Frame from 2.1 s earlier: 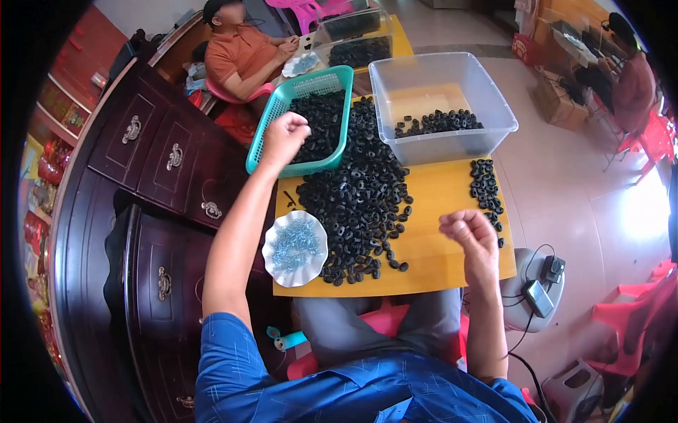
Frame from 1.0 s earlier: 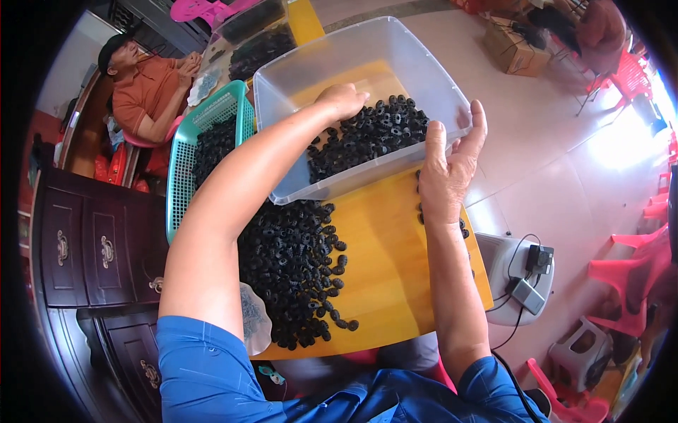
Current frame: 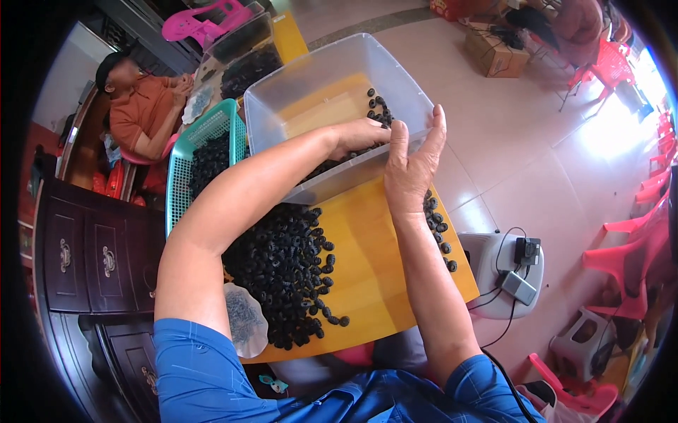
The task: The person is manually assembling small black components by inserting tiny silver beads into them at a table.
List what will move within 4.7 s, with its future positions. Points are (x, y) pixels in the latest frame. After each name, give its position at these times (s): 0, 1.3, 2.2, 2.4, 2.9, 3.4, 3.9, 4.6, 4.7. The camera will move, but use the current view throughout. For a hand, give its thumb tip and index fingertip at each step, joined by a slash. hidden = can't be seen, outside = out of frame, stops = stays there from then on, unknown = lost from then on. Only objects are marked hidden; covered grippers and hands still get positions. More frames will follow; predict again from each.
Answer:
clear plastic bin: (337, 114) (312, 211) (312, 211) (312, 211) (312, 211) (312, 211) (333, 114) stops
handful of black oval parts: (381, 127) (373, 246) (376, 254) stops
left hand: (403, 137)/(403, 147) (373, 225)/(381, 223) (283, 134)/(301, 126) (317, 92)/(317, 86) (339, 146)/(360, 144) (340, 93)/(342, 87) (394, 105)/(380, 85) (414, 137)/(417, 138) (422, 136)/(423, 137)
right hand: (398, 125)/(439, 110) (388, 237)/(389, 215) (463, 195)/(459, 168) (466, 138)/(465, 121) (509, 174)/(489, 155) (440, 115)/(453, 103) (424, 121)/(438, 102) stops

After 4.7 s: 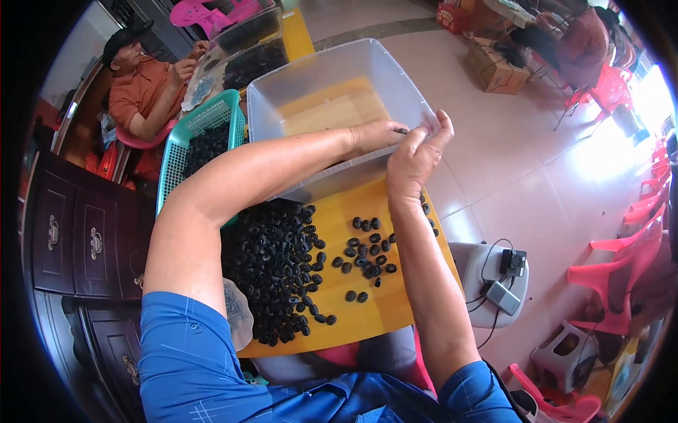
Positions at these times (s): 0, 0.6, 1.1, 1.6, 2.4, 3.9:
clear plastic bin: (337, 114) (333, 113) (332, 133) stops
handful of black oval parts: (400, 131) (354, 123) (322, 178) (338, 267) (344, 285) hidden
left hand: (418, 142)/(418, 143) (371, 94)/(382, 107) (306, 140)/(330, 143) (319, 246)/(328, 239) (346, 305)/(345, 292) (310, 313)/(313, 304)
right hand: (422, 129)/(441, 112) (423, 121)/(444, 113) (378, 226)/(383, 186) (354, 269)/(352, 245) (389, 289)/(378, 267) (404, 294)/(390, 300)

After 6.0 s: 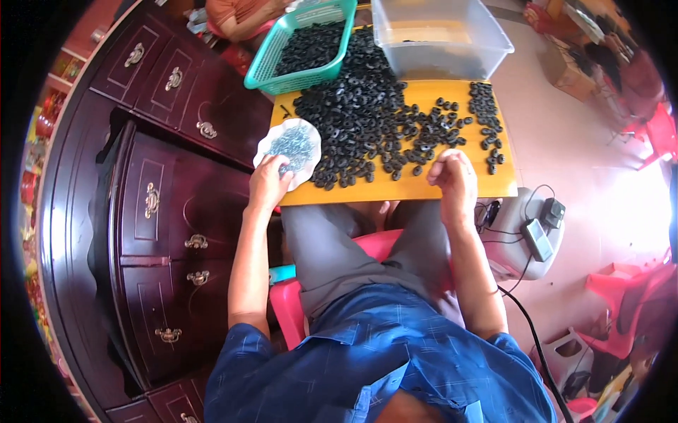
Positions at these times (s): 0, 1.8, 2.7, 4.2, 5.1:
pinch of tiny silver pins: hidden hidden hidden (293, 158) (343, 102)
left hand: (290, 173)/(286, 163) (282, 168)/(280, 162) (286, 159)/(289, 154) (297, 165)/(297, 162) (346, 106)/(344, 99)
right hand: (454, 156)/(443, 158) (439, 156)/(427, 161) (443, 158)/(430, 161) stops

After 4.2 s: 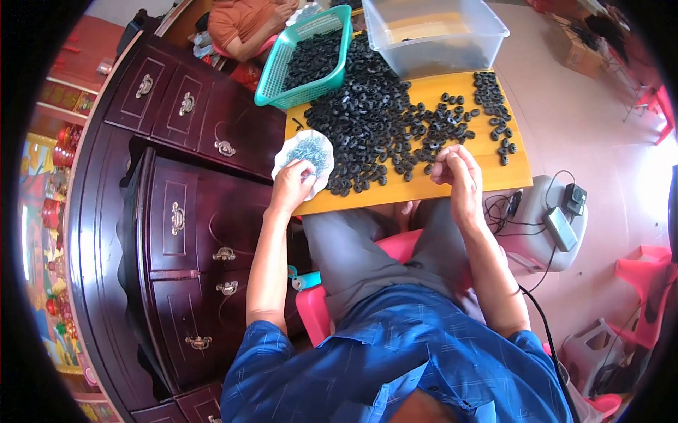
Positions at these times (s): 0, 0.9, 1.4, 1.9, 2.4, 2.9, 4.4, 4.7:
pinch of tiny silver pins: (308, 169) (345, 110) (437, 79) stops
left hand: (312, 175)/(311, 172) (344, 115)/(341, 109) (408, 78)/(409, 73) (413, 84)/(415, 74) (416, 88)/(418, 80) (420, 89)/(417, 88) (403, 89)/(404, 82) (410, 90)/(412, 89)

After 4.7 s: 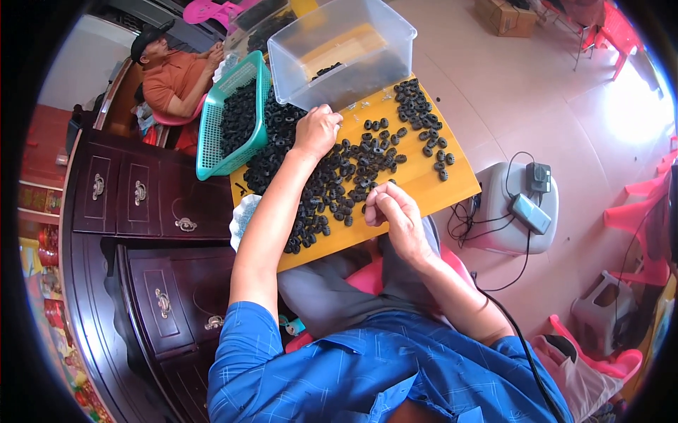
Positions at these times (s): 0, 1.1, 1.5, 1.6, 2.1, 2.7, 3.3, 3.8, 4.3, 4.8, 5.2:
black oval plastic part: hidden (369, 204) (362, 209) (361, 209) (362, 211) (348, 221) (345, 228) (345, 232) (362, 214) (386, 187) (390, 185)
tiny silver pin: hidden (316, 258) (320, 257) (323, 258) (325, 255) (329, 239) (335, 229) (338, 236) hidden hidden hidden
left hand: (337, 123)/(339, 122) (314, 260)/(312, 256) (317, 261)/(316, 258) (320, 261)/(319, 258) (323, 258)/(322, 253) (324, 242)/(324, 237) (330, 235)/(330, 230) (336, 239)/(335, 238) (346, 226)/(340, 212) (406, 215)/(376, 179) (412, 209)/(402, 178)
right hand: (381, 195)/(370, 203) (377, 205)/(373, 195) (372, 209)/(367, 196) (366, 211)/(364, 199) (364, 213)/(361, 207) (351, 226)/(347, 216) (348, 231)/(343, 226) (348, 234)/(343, 229) (368, 213)/(358, 211) (393, 187)/(381, 181) (397, 184)/(385, 180)

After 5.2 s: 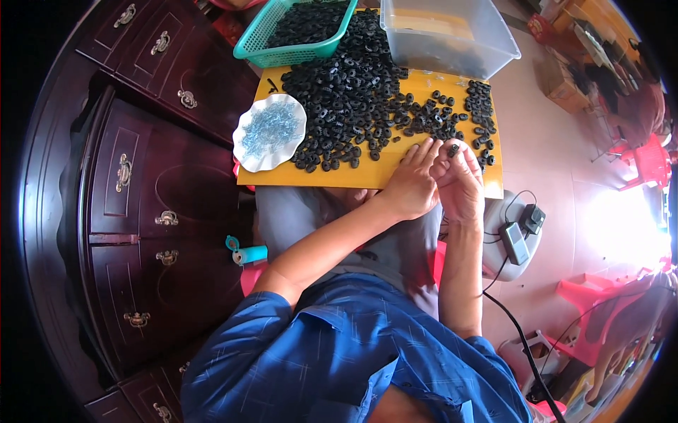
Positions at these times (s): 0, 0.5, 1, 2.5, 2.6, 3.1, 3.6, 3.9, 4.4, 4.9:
black oval plastic part: (452, 151) (448, 150) (444, 146) (405, 159) (402, 160) (384, 170) (390, 165) (386, 177) (390, 169) (390, 167)
left hand: (436, 186)/(444, 154) (387, 157)/(390, 140) (389, 157)/(389, 141) (397, 154)/(397, 153) (396, 156)/(397, 154) (379, 168)/(379, 166) (386, 164)/(385, 162) (383, 179)/(376, 174) (386, 171)/(382, 168) (384, 170)/(382, 165)
right hand: (459, 154)/(450, 144) (456, 154)/(446, 144) (450, 150)/(441, 142) (412, 159)/(404, 152) (407, 162)/(401, 155) (387, 173)/(385, 170) (396, 165)/(388, 162) (388, 176)/(383, 175) (392, 170)/(385, 166) (398, 165)/(390, 159)

